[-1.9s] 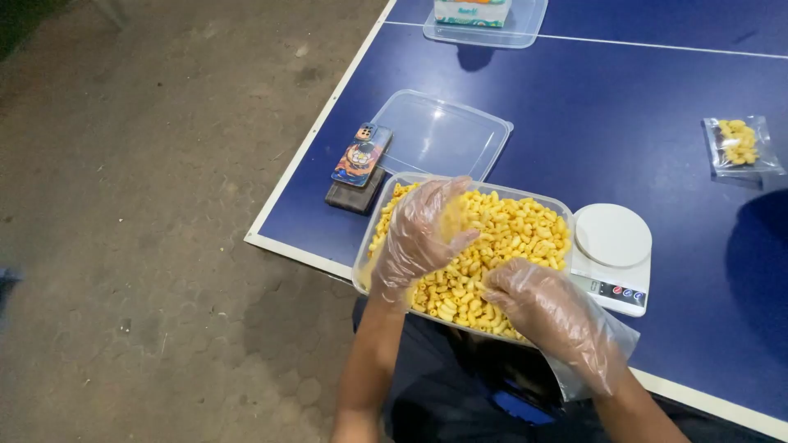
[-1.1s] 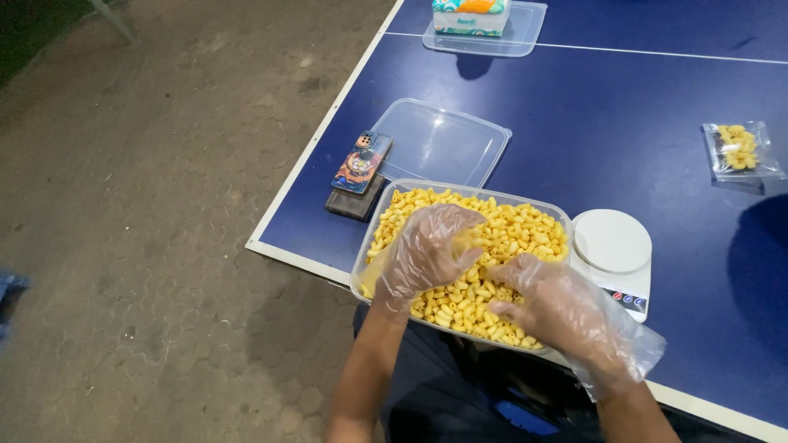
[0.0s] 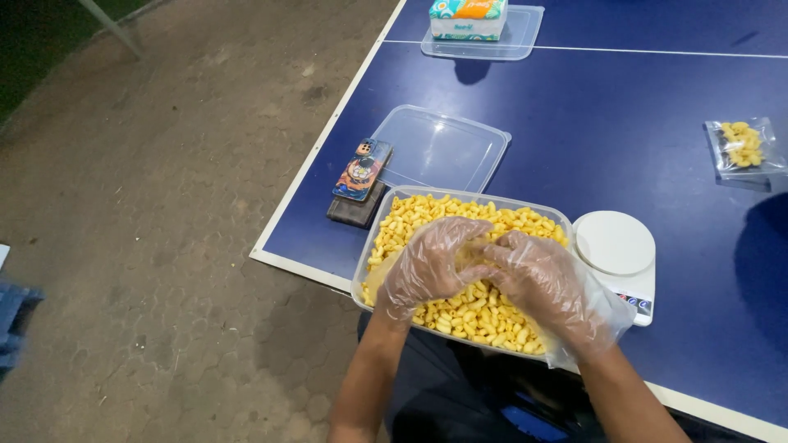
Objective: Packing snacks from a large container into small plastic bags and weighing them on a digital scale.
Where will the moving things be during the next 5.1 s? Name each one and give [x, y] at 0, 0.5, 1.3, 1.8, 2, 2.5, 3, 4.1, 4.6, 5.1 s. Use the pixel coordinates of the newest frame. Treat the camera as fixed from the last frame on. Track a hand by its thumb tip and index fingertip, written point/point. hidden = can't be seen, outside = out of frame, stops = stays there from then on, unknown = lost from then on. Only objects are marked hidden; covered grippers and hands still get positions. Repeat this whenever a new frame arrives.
left hand: [496, 270]/[493, 226] [500, 260]/[493, 231] [480, 248]/[471, 227] [482, 251]/[469, 221] [481, 255]/[464, 222] [484, 263]/[475, 238] [483, 265]/[472, 238] [481, 262]/[472, 242] [483, 263]/[470, 239] [483, 254]/[467, 249]
right hand: [486, 262]/[478, 253] [507, 308]/[495, 262] [487, 312]/[496, 260] [502, 294]/[495, 276] [505, 300]/[498, 283] [482, 260]/[496, 257] [498, 251]/[489, 257] [490, 274]/[500, 263] [483, 274]/[496, 271] [472, 248]/[484, 248]

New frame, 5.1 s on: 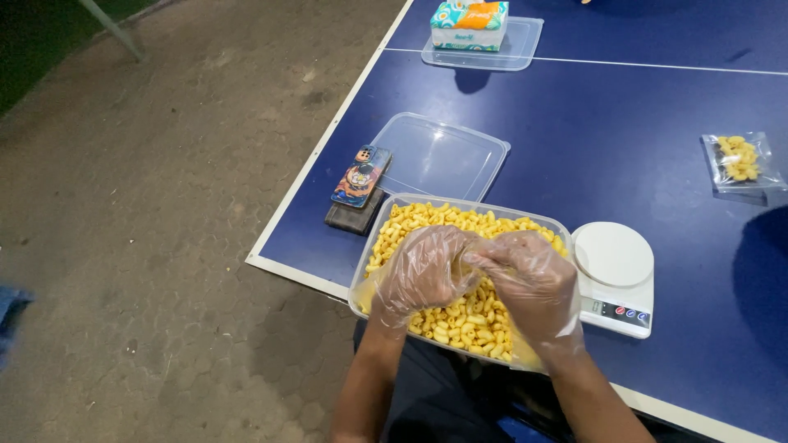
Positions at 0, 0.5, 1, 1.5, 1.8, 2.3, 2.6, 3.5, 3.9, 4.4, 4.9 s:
small clear plastic snack bag: [464, 265] [463, 261] [463, 260] [448, 251] [408, 250] [458, 249] [459, 274] [460, 276] [464, 274] [450, 277] [459, 276]
left hand: [482, 262]/[467, 257] [479, 262]/[463, 250] [483, 258]/[466, 247] [471, 253]/[454, 226] [435, 269]/[410, 223] [475, 247]/[459, 225] [474, 283]/[465, 257] [476, 275]/[458, 251] [480, 266]/[454, 243] [461, 262]/[444, 241] [471, 270]/[447, 251]
right hand: [472, 256]/[484, 256] [484, 265]/[476, 251] [495, 255]/[500, 251] [485, 262]/[502, 253] [474, 269]/[480, 254] [487, 281]/[484, 270] [492, 271]/[496, 263] [489, 275]/[479, 273] [483, 273]/[490, 269] [470, 287]/[469, 270] [477, 277]/[484, 260]

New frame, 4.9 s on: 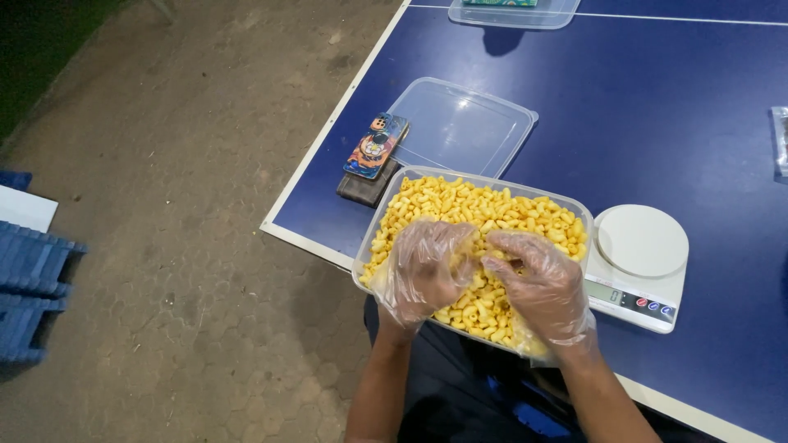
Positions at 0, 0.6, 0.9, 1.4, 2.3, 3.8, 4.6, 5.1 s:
small clear plastic snack bag: [462, 257] [461, 259] [464, 258] [462, 259] [459, 259] [459, 256] [462, 256] [404, 262]
left hand: [475, 252]/[451, 230] [460, 256]/[432, 239] [468, 245]/[440, 232] [474, 246]/[440, 233] [457, 247]/[441, 225] [468, 238]/[445, 232] [471, 245]/[457, 216] [428, 252]/[398, 235]
right hand: [478, 260]/[488, 243] [474, 270]/[485, 267] [469, 276]/[491, 263] [459, 280]/[478, 269] [486, 259]/[494, 262] [479, 260]/[488, 257] [482, 255]/[493, 254] [471, 260]/[484, 253]

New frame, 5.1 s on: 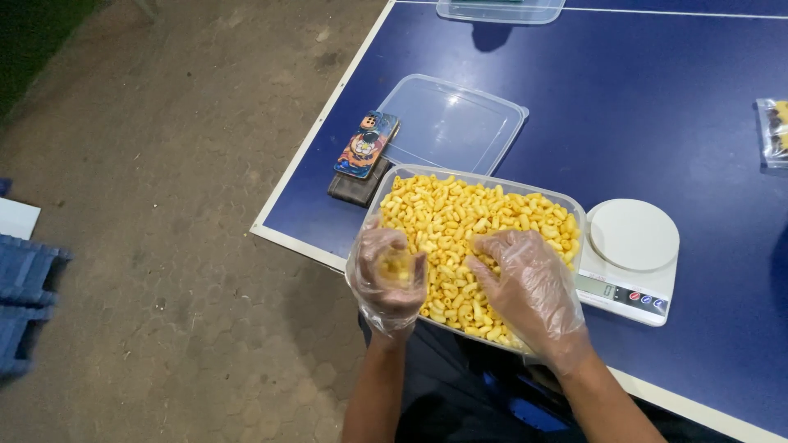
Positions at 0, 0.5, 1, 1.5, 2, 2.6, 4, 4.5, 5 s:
small clear plastic snack bag: [395, 265] [401, 260] [460, 250] [458, 251] [454, 249] [457, 248] [449, 241] [449, 241] [454, 255]
left hand: [420, 253]/[389, 237] [433, 242]/[401, 225] [455, 231]/[436, 209] [459, 230]/[439, 205] [461, 231]/[439, 205] [478, 242]/[450, 208] [465, 246]/[457, 212] [462, 230]/[447, 207] [465, 253]/[451, 231]
right hand: [463, 260]/[477, 253] [480, 252]/[482, 257] [485, 258]/[490, 257] [487, 266]/[479, 258] [474, 267]/[467, 251] [472, 250]/[478, 247] [485, 246]/[490, 248] [494, 298]/[501, 280] [458, 240]/[464, 238]

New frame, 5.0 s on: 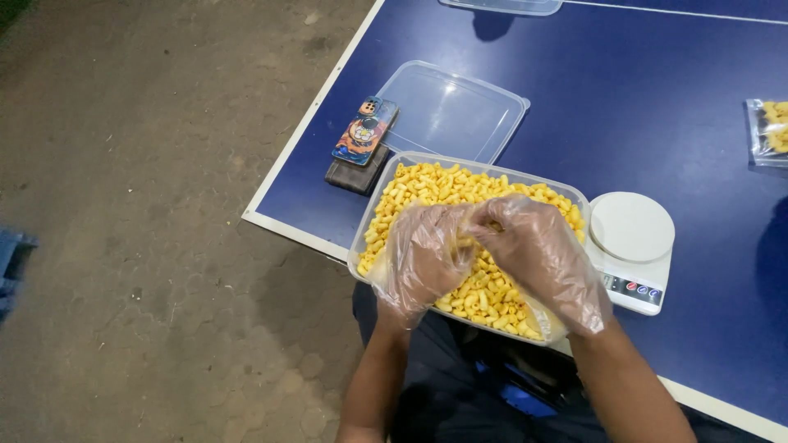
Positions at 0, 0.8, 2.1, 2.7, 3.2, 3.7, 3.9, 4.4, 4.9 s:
small clear plastic snack bag: [463, 244] [453, 232] [428, 226] [447, 226] [474, 222] [412, 219] [323, 263] [342, 307] [374, 355]
left hand: [474, 242]/[460, 219] [462, 239]/[454, 202] [434, 233]/[450, 171] [473, 232]/[466, 197] [482, 231]/[473, 200] [434, 213]/[426, 176] [336, 237]/[337, 210] [297, 304]/[335, 263] [357, 336]/[381, 303]
right hand: [468, 228]/[473, 226] [499, 240]/[490, 217] [498, 281]/[502, 261] [506, 268]/[496, 256] [488, 220]/[482, 208] [524, 226]/[530, 196] [540, 318]/[584, 260] [552, 304]/[589, 265] [570, 239]/[579, 200]

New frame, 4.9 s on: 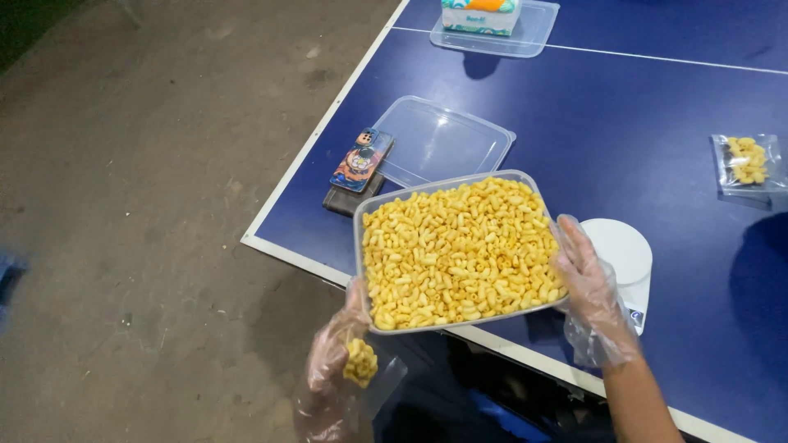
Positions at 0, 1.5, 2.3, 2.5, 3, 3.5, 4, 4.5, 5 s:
large clear container of yellow snacks: [459, 252] [469, 200] [463, 196] [462, 196] [468, 200] [466, 205] [449, 206] stops
small clear plastic snack bag: [366, 368] [433, 359] [441, 356] [442, 356] [350, 313] [352, 249] [356, 236] [319, 206] [344, 168]
phone with colorful cartoon case: [362, 159] [362, 159] [362, 159] [362, 159] [362, 159] [362, 159] [362, 159] [362, 159] [363, 142]
left hand: [350, 349]/[373, 318] [436, 341]/[459, 320] [441, 338]/[459, 313] [441, 339]/[459, 312] [363, 294]/[371, 268] [365, 217]/[367, 210] [357, 204]/[362, 200] [319, 172]/[324, 168] [352, 122]/[355, 139]
right hand: [552, 259]/[560, 222] [527, 124]/[537, 131] [528, 118]/[540, 136] [527, 119]/[538, 136] [525, 120]/[531, 136] [523, 129]/[527, 136] [521, 130]/[520, 136] [522, 132]/[525, 142] [520, 132]/[523, 143]

